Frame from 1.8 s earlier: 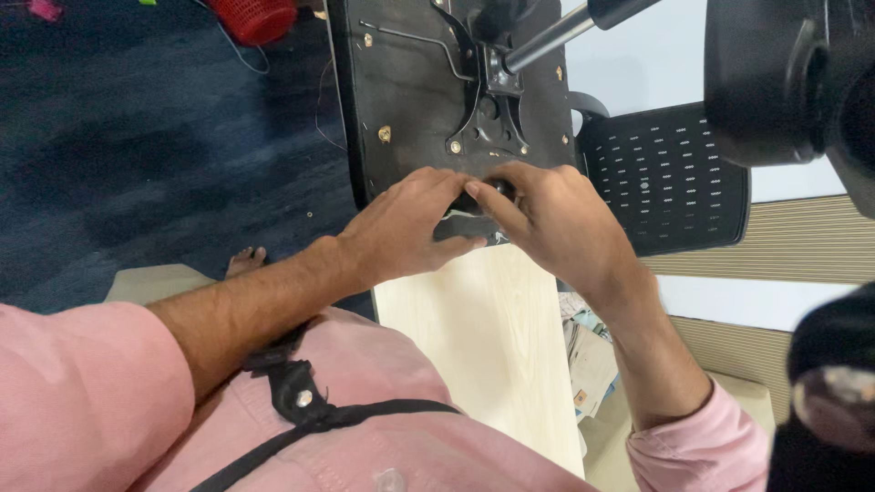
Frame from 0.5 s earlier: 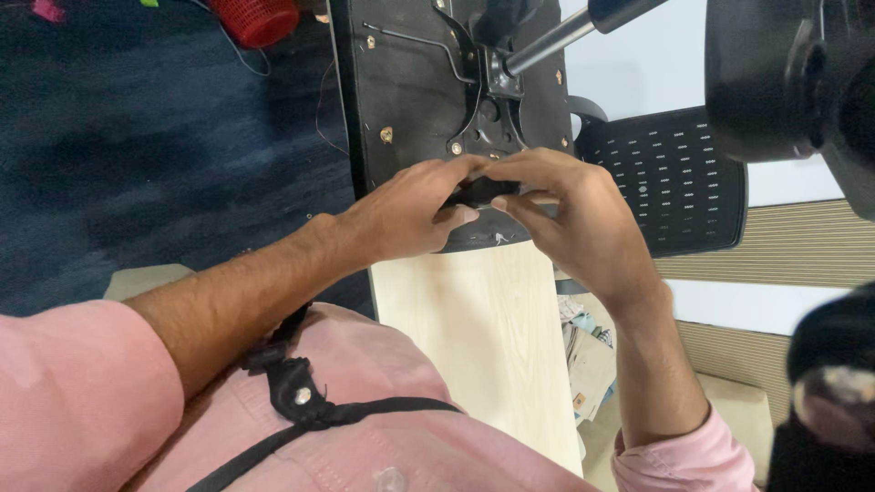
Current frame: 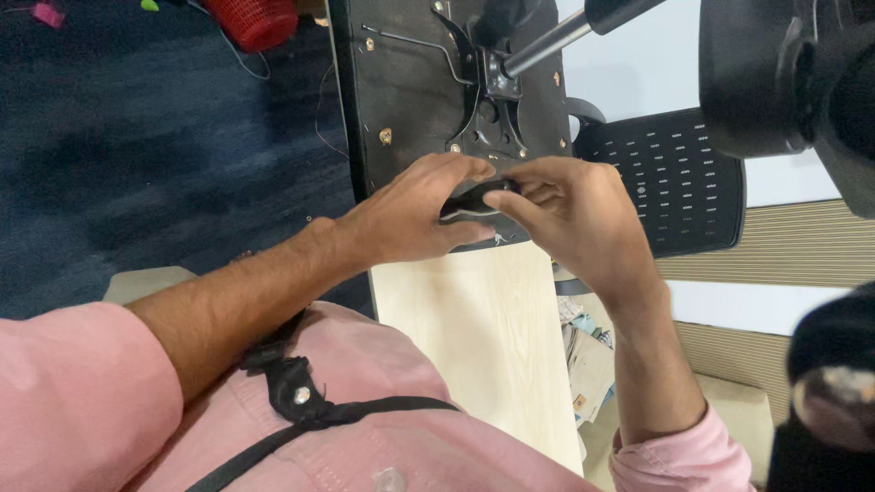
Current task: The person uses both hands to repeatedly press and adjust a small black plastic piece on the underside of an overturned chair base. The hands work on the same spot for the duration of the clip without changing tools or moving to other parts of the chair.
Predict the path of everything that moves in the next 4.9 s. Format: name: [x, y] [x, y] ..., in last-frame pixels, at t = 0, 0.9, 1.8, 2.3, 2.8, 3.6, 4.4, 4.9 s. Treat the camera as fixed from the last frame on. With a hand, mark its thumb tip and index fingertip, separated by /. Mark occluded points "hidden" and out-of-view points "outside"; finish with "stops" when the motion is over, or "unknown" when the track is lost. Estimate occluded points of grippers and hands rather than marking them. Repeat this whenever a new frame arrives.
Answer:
left hand: [493, 231]/[491, 165] [498, 231]/[481, 170] [482, 234]/[487, 190] [469, 224]/[477, 204] [472, 228]/[467, 220] [468, 223]/[466, 201] [469, 228]/[451, 194] [472, 229]/[466, 193]
right hand: [496, 203]/[507, 177] [494, 203]/[511, 191] [484, 207]/[483, 172] [488, 226]/[477, 178] [482, 178]/[505, 223] [476, 222]/[461, 184] [494, 200]/[502, 179] [479, 207]/[475, 172]

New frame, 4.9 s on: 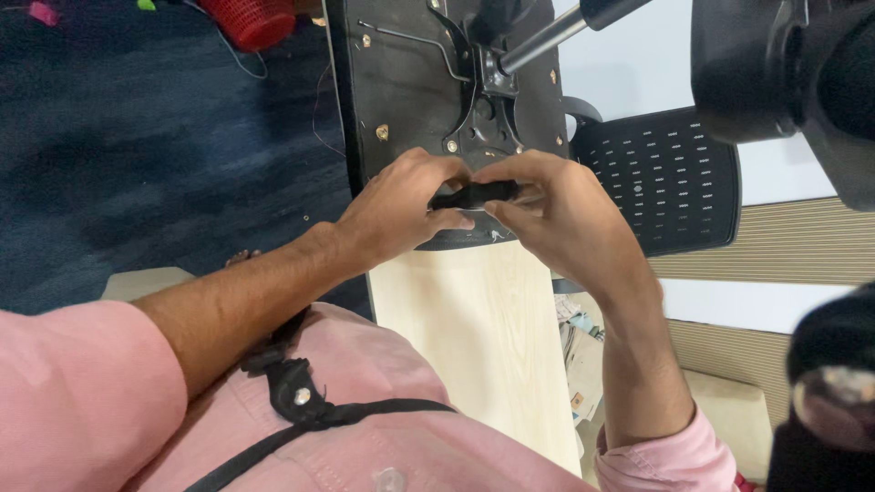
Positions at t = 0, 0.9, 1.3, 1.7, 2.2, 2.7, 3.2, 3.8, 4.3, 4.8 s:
left hand: [472, 226]/[466, 190] [470, 230]/[467, 188] [475, 232]/[470, 188] [490, 242]/[484, 183] [481, 235]/[477, 183] [483, 226]/[479, 189] [433, 232]/[426, 221] [410, 223]/[397, 226] [388, 224]/[392, 225] [421, 232]/[406, 225]
right hand: [479, 204]/[475, 169] [482, 176]/[491, 172] [502, 180]/[522, 207] [508, 193]/[519, 196] [499, 197]/[509, 190] [503, 190]/[518, 193] [502, 214]/[502, 179] [494, 191]/[507, 217] [496, 217]/[481, 180] [468, 198]/[480, 188]

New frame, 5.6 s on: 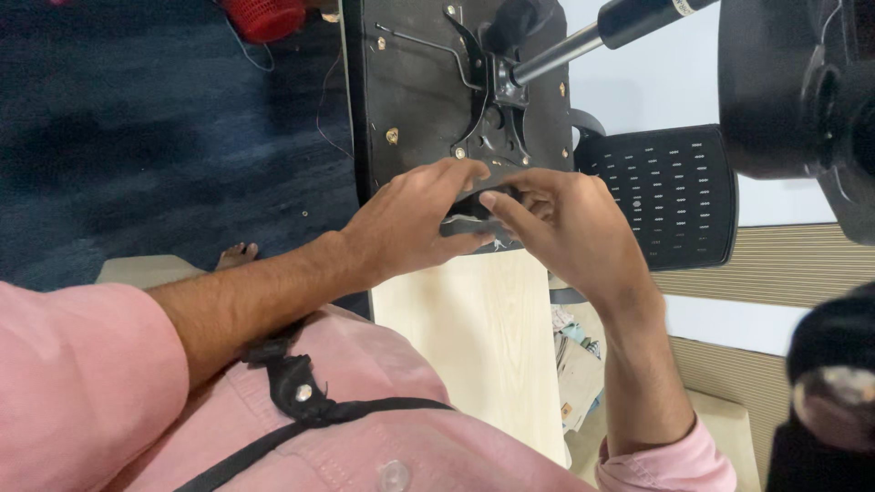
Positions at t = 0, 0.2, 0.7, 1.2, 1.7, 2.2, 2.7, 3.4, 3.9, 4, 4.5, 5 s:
black-handled screwdriver: [465, 206] [470, 206] [469, 205] [475, 207] [468, 198] [470, 192] [470, 190] [469, 197] stops
left hand: [485, 239]/[478, 175] [491, 231]/[483, 186] [492, 234]/[485, 195] [471, 228]/[482, 193] [469, 222]/[479, 189] [470, 220]/[482, 177] [466, 211]/[478, 189] [474, 222]/[480, 197] [468, 233]/[451, 200] [485, 233]/[476, 187] [473, 224]/[481, 192] [468, 224]/[463, 186]
right hand: [484, 199]/[495, 181] [494, 189]/[508, 208] [491, 196]/[506, 189] [492, 218]/[488, 179] [485, 209]/[498, 168] [492, 211]/[491, 163] [502, 193]/[517, 161] [490, 197]/[502, 172] [500, 197]/[510, 189] [485, 194]/[488, 168] [481, 204]/[476, 156] [497, 199]/[518, 174]

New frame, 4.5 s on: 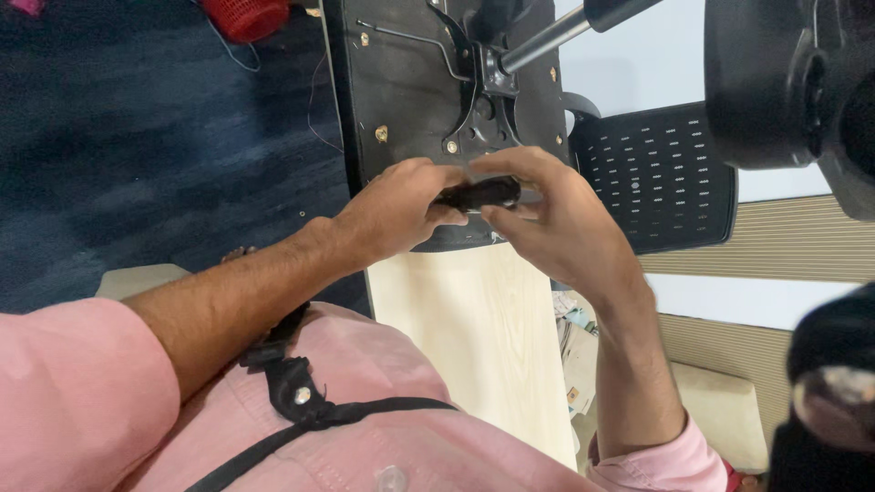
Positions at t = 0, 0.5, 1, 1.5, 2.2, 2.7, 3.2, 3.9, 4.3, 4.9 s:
left hand: [469, 224]/[478, 192] [465, 224]/[460, 186] [469, 225]/[459, 189] [480, 220]/[473, 184] [483, 214]/[480, 169] [484, 219]/[484, 186] [469, 218]/[469, 182] [476, 223]/[482, 185] [474, 226]/[473, 190] [478, 225]/[478, 193]
right hand: [475, 203]/[469, 156] [493, 198]/[514, 173] [499, 194]/[506, 176] [490, 190]/[469, 154] [500, 192]/[506, 161] [491, 211]/[465, 174] [485, 194]/[488, 163] [479, 201]/[478, 154] [486, 194]/[495, 160] [491, 203]/[486, 173]

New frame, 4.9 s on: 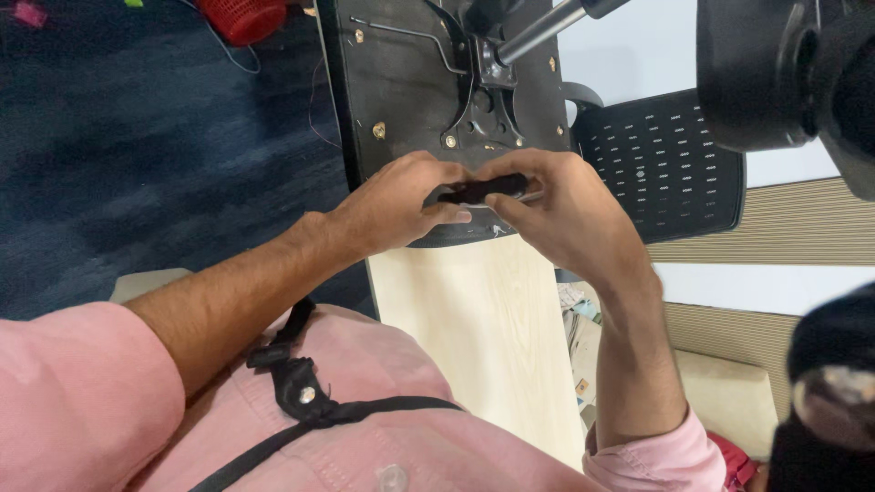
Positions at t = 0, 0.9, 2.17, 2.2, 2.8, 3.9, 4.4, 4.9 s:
left hand: [472, 220]/[472, 187] [468, 223]/[461, 191] [477, 213]/[469, 174] [477, 209]/[472, 170] [480, 224]/[484, 187] [483, 216]/[480, 178] [483, 220]/[485, 175] [488, 229]/[482, 171]
right hand: [483, 198]/[479, 167] [478, 200]/[476, 159] [496, 172]/[513, 160] [496, 174]/[512, 150] [493, 187]/[494, 169] [498, 186]/[511, 161] [493, 198]/[484, 167] [493, 190]/[500, 171]

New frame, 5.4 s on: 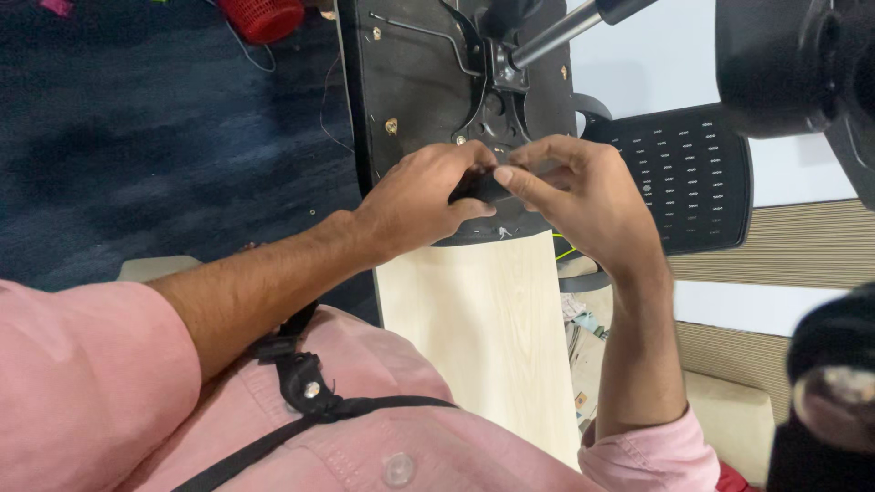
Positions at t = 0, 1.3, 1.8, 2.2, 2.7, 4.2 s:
left hand: [489, 212]/[484, 172] [483, 222]/[491, 183] [486, 222]/[486, 185] [484, 223]/[490, 180] [485, 228]/[480, 195] [482, 221]/[475, 196]
right hand: [509, 181]/[519, 169] [506, 206]/[495, 182] [503, 195]/[512, 171] [507, 197]/[512, 174] [509, 183]/[508, 177] [506, 180]/[522, 188]

